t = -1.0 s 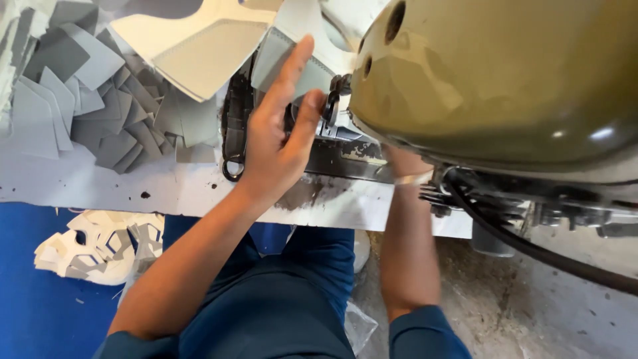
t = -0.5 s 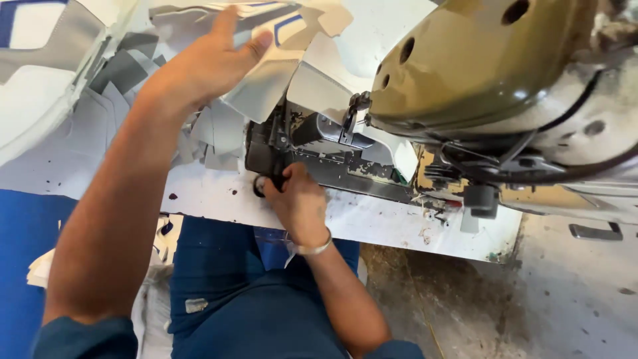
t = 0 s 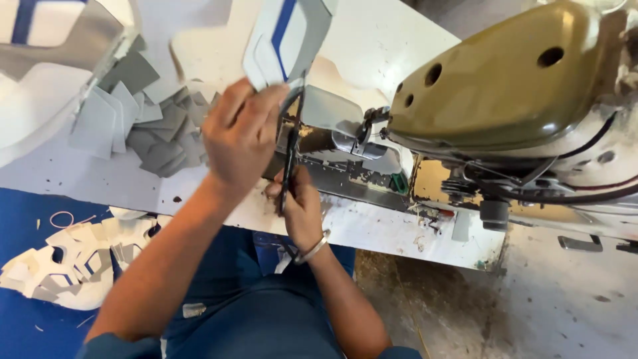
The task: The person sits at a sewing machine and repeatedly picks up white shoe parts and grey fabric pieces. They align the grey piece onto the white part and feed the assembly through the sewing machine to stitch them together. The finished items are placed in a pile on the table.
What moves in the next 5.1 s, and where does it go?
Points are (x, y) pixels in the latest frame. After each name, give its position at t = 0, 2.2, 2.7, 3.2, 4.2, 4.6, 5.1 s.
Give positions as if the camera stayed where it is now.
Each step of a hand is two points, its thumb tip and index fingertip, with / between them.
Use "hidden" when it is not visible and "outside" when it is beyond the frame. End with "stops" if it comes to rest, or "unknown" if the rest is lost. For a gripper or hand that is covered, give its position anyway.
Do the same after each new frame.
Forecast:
white shoe upper with blue stripes: hidden hidden (277, 263) (273, 271) (284, 279) (300, 289) (355, 231)
grey fabric piece: hidden (307, 252) (376, 236) (291, 241) (265, 246) (281, 261) (344, 192)
right hand: (274, 185)/(279, 181) (306, 252)/(306, 242) (375, 240)/(373, 235) (301, 247)/(302, 237) (281, 257)/(285, 242) (293, 274)/(305, 246) (343, 222)/(361, 191)

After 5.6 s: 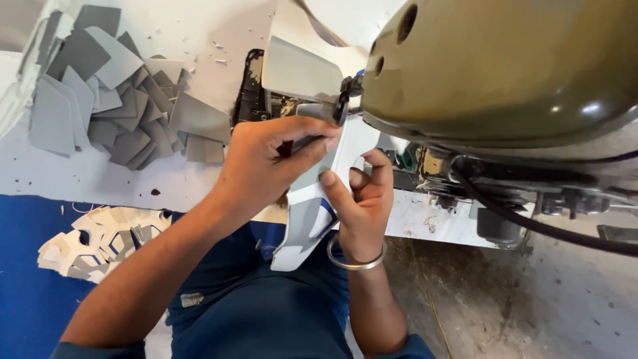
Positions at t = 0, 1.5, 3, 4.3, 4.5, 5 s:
black scissors: (264, 108) (264, 108) (273, 122) stops
white shoe upper with blue stripes: (309, 55) (309, 55) outside hidden hidden hidden
white shoe upper with blue stripes: (324, 189) (332, 83) (328, 72) stops
white shoe upper with blue stripes: hidden hidden hidden outside outside (212, 238)
grey fabric piece: (314, 135) (297, 85) (312, 70) stops
grey fabric piece: hidden hidden hidden (291, 231) (288, 238) (358, 210)
left hand: (328, 148)/(335, 131) (325, 122)/(323, 75) (204, 19)/outside outside outside (113, 239)/(124, 256)
right hand: (328, 179)/(355, 149) (377, 128)/(396, 100) (254, 157)/(252, 164) (291, 237)/(293, 229) (289, 244)/(290, 236) (366, 223)/(362, 218)

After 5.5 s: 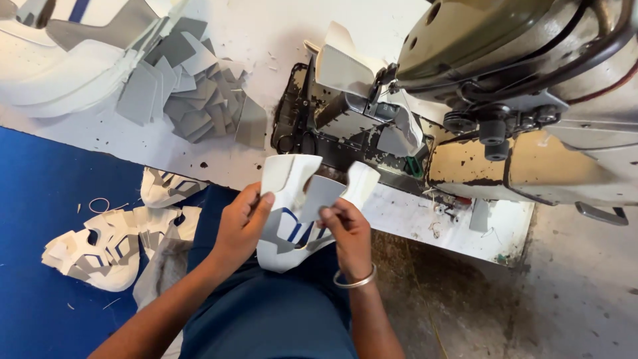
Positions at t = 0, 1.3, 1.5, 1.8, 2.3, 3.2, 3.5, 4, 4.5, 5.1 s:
white shoe upper with blue stripes: (294, 214) (309, 218) (309, 218) (310, 221) (351, 206) (356, 143) (358, 134) (367, 126) (371, 82) (371, 68)
grey fabric piece: (345, 73) (345, 73) (345, 73) (345, 73) (345, 73) (345, 73) (345, 73) (345, 73) (345, 73) (310, 65)
grey fabric piece: (321, 197) (294, 195) (294, 195) (295, 202) (339, 172) (354, 103) (356, 91) (362, 84) (344, 83) (358, 62)
left hand: (270, 199)/(276, 188) (284, 215)/(292, 204) (286, 214)/(291, 202) (300, 204)/(291, 166) (343, 187)/(357, 166) (353, 126)/(364, 100) (357, 113)/(364, 87) (371, 94)/(388, 72) (368, 100)/(368, 66) (317, 13)/outside
right hand: (326, 214)/(328, 201) (300, 215)/(304, 204) (300, 219)/(309, 212) (299, 228)/(312, 219) (338, 207)/(348, 189) (359, 141)/(385, 132) (361, 150)/(383, 131) (377, 125)/(390, 106) (399, 121)/(417, 99) (301, 139)/(316, 132)

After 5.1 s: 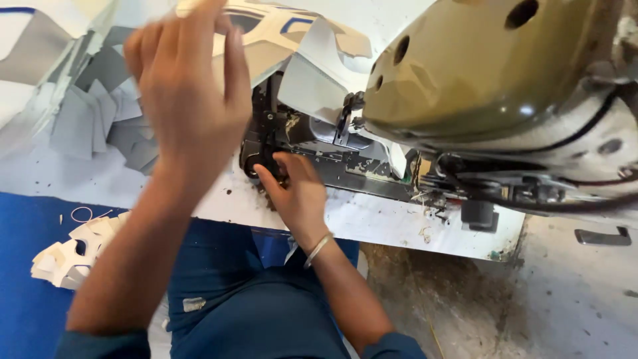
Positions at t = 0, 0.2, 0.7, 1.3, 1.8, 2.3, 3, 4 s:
black scissors: (267, 140) (269, 135) (276, 124) (271, 141) (270, 149) stops
white shoe upper with blue stripes: (264, 40) (249, 41) (163, 19) hidden hidden hidden hidden hidden
grey fabric piece: (258, 80) (245, 79) hidden hidden hidden hidden hidden hidden
grey fabric piece: hidden hidden hidden hidden (226, 164) (332, 189) (377, 156) (377, 156)
grey fabric piece: hidden hidden hidden hidden (41, 141) (41, 141) (158, 198) hidden
left hand: (237, 38)/(227, 1) (273, 22)/outside (250, 76)/(251, 64) (211, 83)/(203, 45) (223, 166)/(215, 156) (176, 183)/(171, 175) (139, 213)/(154, 189) outside
right hand: (259, 170)/(276, 160) (257, 162)/(278, 152) (248, 168)/(256, 167) (255, 167)/(270, 178) (253, 208)/(268, 189) (335, 204)/(331, 201) (287, 243)/(300, 214) outside

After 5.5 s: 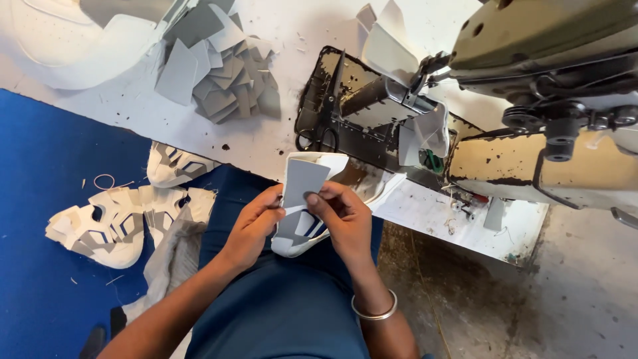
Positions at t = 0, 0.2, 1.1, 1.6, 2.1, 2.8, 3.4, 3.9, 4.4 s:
white shoe upper with blue stripes: (309, 204) (309, 204) (316, 208) (324, 232) (357, 247) (390, 145) (390, 132) (391, 128) (400, 115)
grey fabric piece: (303, 182) (300, 182) (301, 189) (304, 218) (343, 224) (388, 105) (391, 90) (394, 75) (397, 67)
left hand: (280, 212)/(292, 188) (283, 208)/(296, 190) (292, 211)/(302, 203) (309, 217)/(311, 200) (348, 239)/(361, 222) (394, 121)/(405, 96) (387, 115)/(399, 91) (390, 98)/(403, 70) (402, 80)/(422, 53)
right hand: (313, 200)/(314, 188) (308, 199)/(310, 185) (311, 212)/(320, 205) (314, 239)/(325, 231) (342, 253)/(356, 251) (388, 144)/(397, 124) (394, 133)/(411, 122) (400, 134)/(413, 119) (417, 113)/(424, 101)

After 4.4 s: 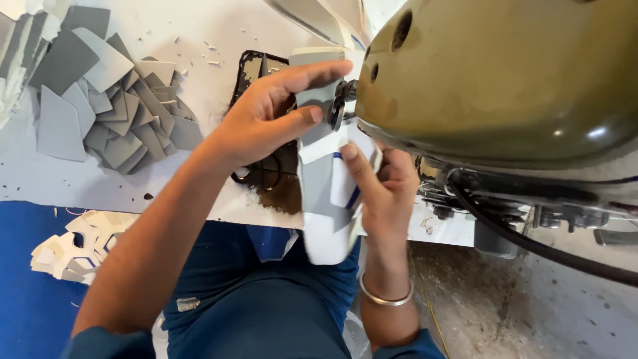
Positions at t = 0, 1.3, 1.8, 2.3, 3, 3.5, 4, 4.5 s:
black scissors: (261, 170) (250, 132) (264, 136) (254, 137) stops
white shoe upper with blue stripes: (321, 20) outside outside outside hidden hidden hidden hidden
white shoe upper with blue stripes: (329, 160) (321, 66) stops
grey fabric piece: (317, 92) (295, 63) stops
grey fabric piece: (61, 125) hidden hidden hidden (72, 124) (79, 178) (276, 251) (304, 243)
left hand: (321, 116)/(345, 71) outside (242, 44)/(234, 20) outside (102, 146)/(54, 124) (101, 180)/(98, 160) outside outside
right hand: (352, 151)/(363, 126) (240, 168)/(265, 154) (242, 182)/(259, 169) (244, 159)/(258, 167) (246, 208)/(256, 200) (234, 248)/(245, 227) (275, 256)/(276, 243) (310, 244)/(307, 236)

